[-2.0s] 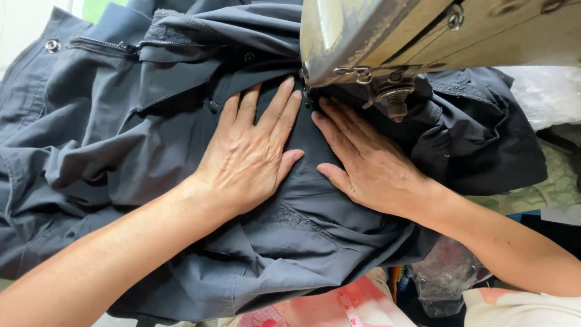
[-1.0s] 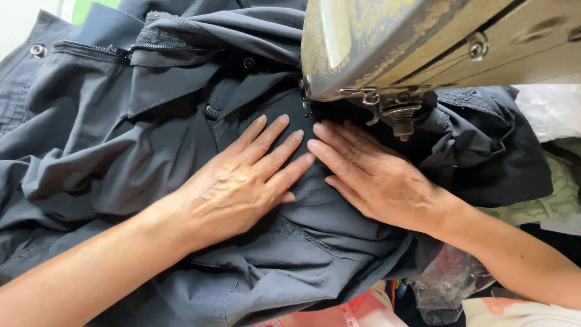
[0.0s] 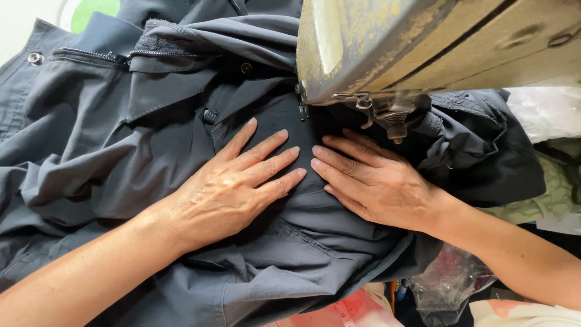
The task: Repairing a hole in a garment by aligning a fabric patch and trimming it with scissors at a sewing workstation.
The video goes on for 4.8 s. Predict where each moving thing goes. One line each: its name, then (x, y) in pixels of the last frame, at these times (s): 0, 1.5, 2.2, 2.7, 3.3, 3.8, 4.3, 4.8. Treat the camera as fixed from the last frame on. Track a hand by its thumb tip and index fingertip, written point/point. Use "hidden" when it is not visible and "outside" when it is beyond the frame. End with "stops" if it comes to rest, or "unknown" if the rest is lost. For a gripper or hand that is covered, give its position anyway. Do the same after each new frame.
dark grey jacket: (263, 177) (247, 169) (248, 168) (251, 165) (247, 160) (248, 156) (239, 158) (239, 157)
left hand: (274, 186)/(300, 173) (276, 161)/(291, 129) (273, 165)/(293, 142) (271, 161)/(291, 139) (269, 147)/(290, 127) (269, 138)/(290, 118) (267, 141)/(277, 84) (267, 136)/(284, 92)
right hand: (327, 186)/(312, 163) (336, 148)/(308, 132) (328, 162)/(308, 142) (326, 158)/(305, 137) (330, 144)/(309, 123) (330, 133)/(308, 114) stops

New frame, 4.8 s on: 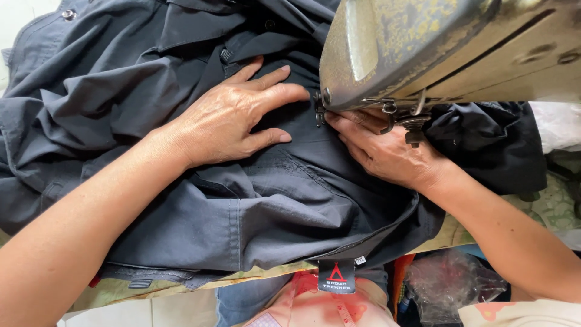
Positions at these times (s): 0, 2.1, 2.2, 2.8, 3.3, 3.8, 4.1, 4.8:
dark grey jacket: (259, 154) (260, 177) (253, 170) (247, 185) (250, 179) (284, 202) (281, 169) (281, 168)
left hand: (287, 136)/(306, 94) (266, 100)/(283, 91) (243, 59)/(261, 7) (234, 111)/(243, 60) (248, 178)/(211, 135) (297, 135)/(292, 141) (302, 141)/(273, 47) (305, 165)/(301, 111)
right hand: (345, 133)/(327, 114) outside (551, 201)/outside (371, 209)/(429, 150) (379, 122)/(377, 102) (370, 156)/(364, 139) (352, 155)/(361, 115) (331, 192)/(318, 150)

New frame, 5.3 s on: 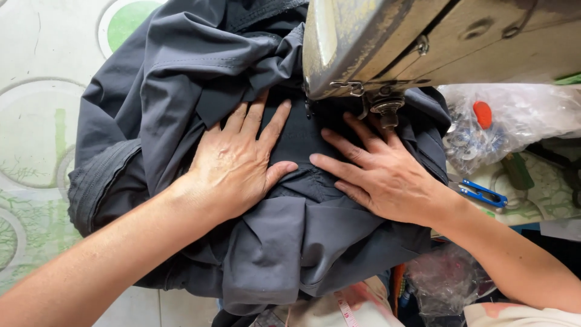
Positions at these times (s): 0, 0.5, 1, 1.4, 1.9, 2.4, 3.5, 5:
dark grey jacket: (268, 159) (259, 158) (255, 151) (263, 153) (254, 154) (266, 154) (267, 151) (258, 146)
left hand: (296, 165)/(285, 102) (313, 189)/(310, 133) (310, 188)/(304, 136) (310, 189)/(303, 138) (309, 188)/(309, 150) (312, 191)/(307, 136) (290, 155)/(271, 92) (290, 151)/(304, 138)
right hand: (338, 184)/(318, 152) (450, 185)/(446, 170) (467, 153)/(461, 149) (498, 127)/(486, 119) unknown

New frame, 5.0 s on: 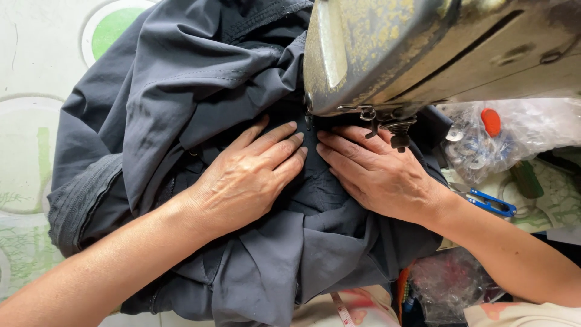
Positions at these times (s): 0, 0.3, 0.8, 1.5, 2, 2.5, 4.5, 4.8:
dark grey jacket: (254, 163) (250, 164) (245, 166) (244, 166) (243, 165) (246, 174) (262, 170) (262, 170)
left hand: (289, 168)/(304, 154) (285, 164)/(302, 148) (284, 153)/(299, 134) (297, 156)/(305, 146) (293, 145)/(300, 136) (296, 146)/(298, 139) outside/(201, 313) unknown
right hand: (334, 165)/(319, 148) (334, 160)/(318, 139) (332, 151)/(318, 131) (348, 155)/(316, 146) (353, 149)/(319, 131) (578, 156)/outside unknown

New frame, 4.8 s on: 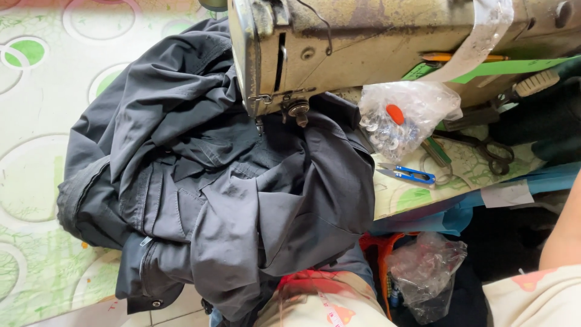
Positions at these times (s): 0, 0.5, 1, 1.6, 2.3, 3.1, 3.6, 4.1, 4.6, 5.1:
dark grey jacket: (222, 168) (219, 171) (211, 168) (153, 157) (112, 153) (103, 168) (128, 183) (121, 180) (116, 178) (122, 176)
blue thread snips: (409, 174) (409, 174) (409, 174) (409, 174) (409, 174) (394, 184) (383, 192) (180, 151) (204, 164) (176, 178)

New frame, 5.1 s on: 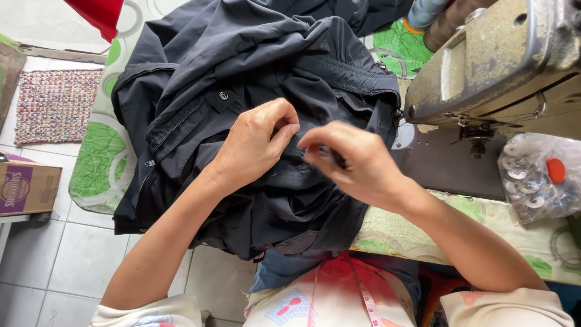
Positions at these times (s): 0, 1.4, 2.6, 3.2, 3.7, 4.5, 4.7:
dark grey jacket: (259, 127) (256, 130) (256, 132) (243, 134) (226, 120) (226, 100) (224, 104)
blue thread snips: (330, 156) (312, 148) (386, 160) (337, 173) (332, 175) (315, 127) (312, 195)
left hand: (296, 128)/(292, 126) (301, 124)/(298, 129) (312, 193)/(306, 151) (337, 200)/(303, 163) (223, 129)/(213, 96) (206, 116)/(213, 128) (207, 118)/(212, 130)
right hand: (306, 154)/(301, 142) (302, 149)/(311, 156) (371, 169)/(369, 147) (324, 173)/(310, 145) (324, 174)/(319, 162) (303, 134)/(300, 125) (269, 161)/(266, 170)

